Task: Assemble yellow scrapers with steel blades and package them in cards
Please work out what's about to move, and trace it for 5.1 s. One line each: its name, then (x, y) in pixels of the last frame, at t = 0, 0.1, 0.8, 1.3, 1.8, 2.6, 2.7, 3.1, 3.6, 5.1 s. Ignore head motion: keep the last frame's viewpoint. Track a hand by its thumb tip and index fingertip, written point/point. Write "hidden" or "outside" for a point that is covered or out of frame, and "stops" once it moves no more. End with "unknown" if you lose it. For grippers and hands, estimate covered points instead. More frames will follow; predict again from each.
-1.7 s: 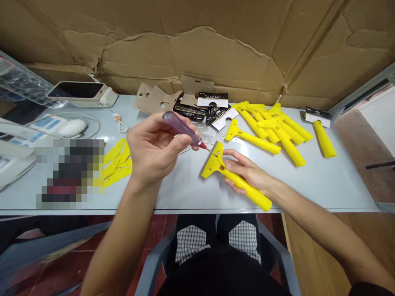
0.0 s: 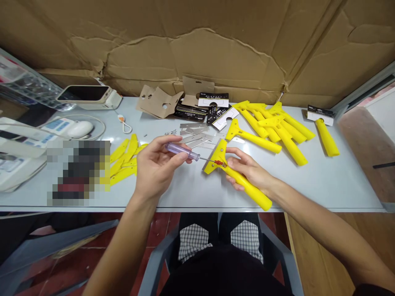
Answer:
purple-handled screwdriver: (188, 154) (190, 156) (184, 160) (201, 169) (207, 163) (199, 165) (191, 160) (188, 152) (191, 152) (195, 152)
left hand: (191, 155)/(182, 141) (192, 156)/(183, 145) (188, 162)/(177, 152) (207, 171)/(213, 168) (218, 169)/(211, 158) (214, 165)/(204, 163) (207, 159)/(196, 157) (204, 152)/(195, 150) (207, 151)/(199, 152) (213, 145)/(207, 146)

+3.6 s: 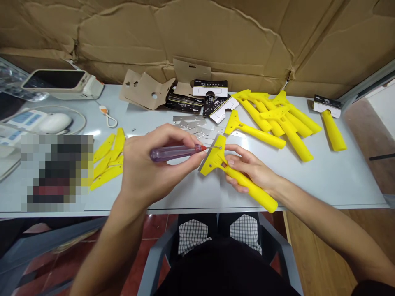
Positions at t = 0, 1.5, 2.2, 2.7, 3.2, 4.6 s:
purple-handled screwdriver: (185, 150) (190, 151) (201, 136) (200, 132) (205, 136) (206, 129)
left hand: (204, 150)/(195, 151) (211, 143)/(204, 143) (200, 125)/(210, 112) (192, 127)/(206, 112) (209, 131)/(204, 117) (206, 124)/(225, 106)
right hand: (226, 160)/(220, 149) (225, 159)/(221, 149) (227, 158)/(222, 147) (228, 157)/(224, 145) (230, 157)/(226, 145) (230, 156)/(227, 143)

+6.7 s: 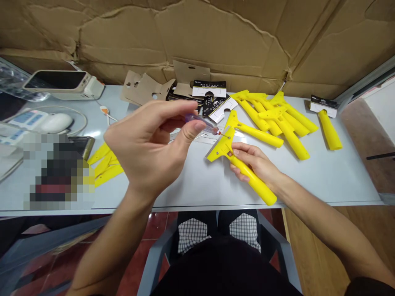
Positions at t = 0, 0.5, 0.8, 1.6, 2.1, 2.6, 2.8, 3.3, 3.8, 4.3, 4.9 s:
purple-handled screwdriver: (206, 123) (208, 124) (208, 130) (206, 123) (208, 127) (202, 126) (199, 125) (198, 127) (198, 127) (199, 128) (201, 132)
left hand: (206, 120)/(200, 105) (213, 130)/(204, 107) (206, 132)/(209, 120) (206, 125)/(209, 98) (220, 136)/(213, 117) (214, 134)/(203, 121) (215, 132)/(200, 120) (215, 133)/(199, 121) (214, 129)/(199, 122) (216, 129)/(198, 125) (216, 133)/(201, 127)

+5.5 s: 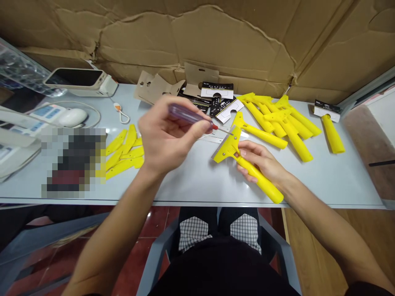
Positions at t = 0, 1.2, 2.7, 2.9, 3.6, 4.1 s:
purple-handled screwdriver: (197, 119) (190, 165) stops
yellow scraper with steel blade: (248, 166) (260, 158) (242, 151) (240, 150) (228, 125) (228, 124)
black and white packaging card: (217, 90) (217, 90) (218, 90) (221, 84) (276, 105) (244, 127)
left hand: (213, 120)/(199, 111) (189, 158)/(207, 157) (246, 143)/(241, 140) (246, 143)/(240, 139) (229, 119)/(224, 117) (227, 116)/(221, 120)
right hand: (239, 153)/(238, 147) (255, 139)/(254, 134) (225, 100)/(227, 89) (230, 91)/(231, 81) (289, 112)/(299, 89) (257, 137)/(262, 112)

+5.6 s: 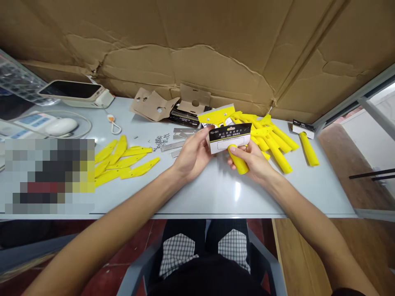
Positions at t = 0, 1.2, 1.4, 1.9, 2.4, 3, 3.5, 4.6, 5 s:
yellow scraper with steel blade: (231, 146) (224, 157) (233, 167) (235, 182) (230, 180) (229, 179) (229, 179) (231, 185) (249, 197)
black and white packaging card: (230, 137) (209, 128) (220, 140) (225, 159) (225, 157) (224, 157) (224, 157) (223, 166) (235, 177)
left hand: (213, 128)/(219, 129) (205, 126)/(200, 123) (218, 141)/(211, 135) (220, 158)/(222, 150) (220, 172)/(221, 159) (204, 186)/(201, 166) (205, 186)/(204, 166) (203, 170)/(201, 159) (226, 175)/(226, 166)
right hand: (227, 149)/(233, 141) (222, 164)/(224, 158) (224, 167)/(229, 156) (231, 181)/(230, 169) (225, 171)/(230, 164) (247, 187)/(252, 167) (246, 188)/(250, 165) (236, 202)/(226, 189) (257, 210)/(246, 189)

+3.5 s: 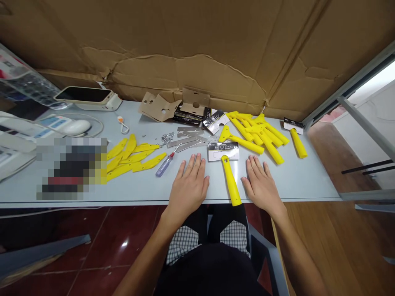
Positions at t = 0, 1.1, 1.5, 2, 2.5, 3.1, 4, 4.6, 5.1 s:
yellow scraper with steel blade: (228, 170) (230, 175) (245, 184) (268, 192) (313, 162) (299, 127) (294, 137) (291, 140) (291, 140)
black and white packaging card: (223, 151) (222, 158) (233, 168) (257, 182) (310, 148) (298, 114) (289, 124) (286, 124) (286, 124)
yellow scraper body: (240, 141) (240, 141) (240, 141) (240, 141) (240, 141) (240, 141) (240, 141) (235, 140) (228, 157)
left hand: (207, 176)/(205, 160) (205, 162)/(203, 154) (225, 167)/(225, 160) (239, 177)/(238, 172) (234, 176)/(235, 174) (234, 176)/(235, 176) (235, 177)/(236, 177) (227, 184)/(230, 182) (214, 174)/(214, 162)
right hand: (243, 178)/(246, 158) (235, 189)/(226, 179) (253, 195)/(243, 178) (268, 195)/(261, 183) (308, 161)/(310, 151) (299, 124)/(303, 116) (294, 126)/(297, 124) (242, 150)/(243, 141) (238, 167)/(236, 159)

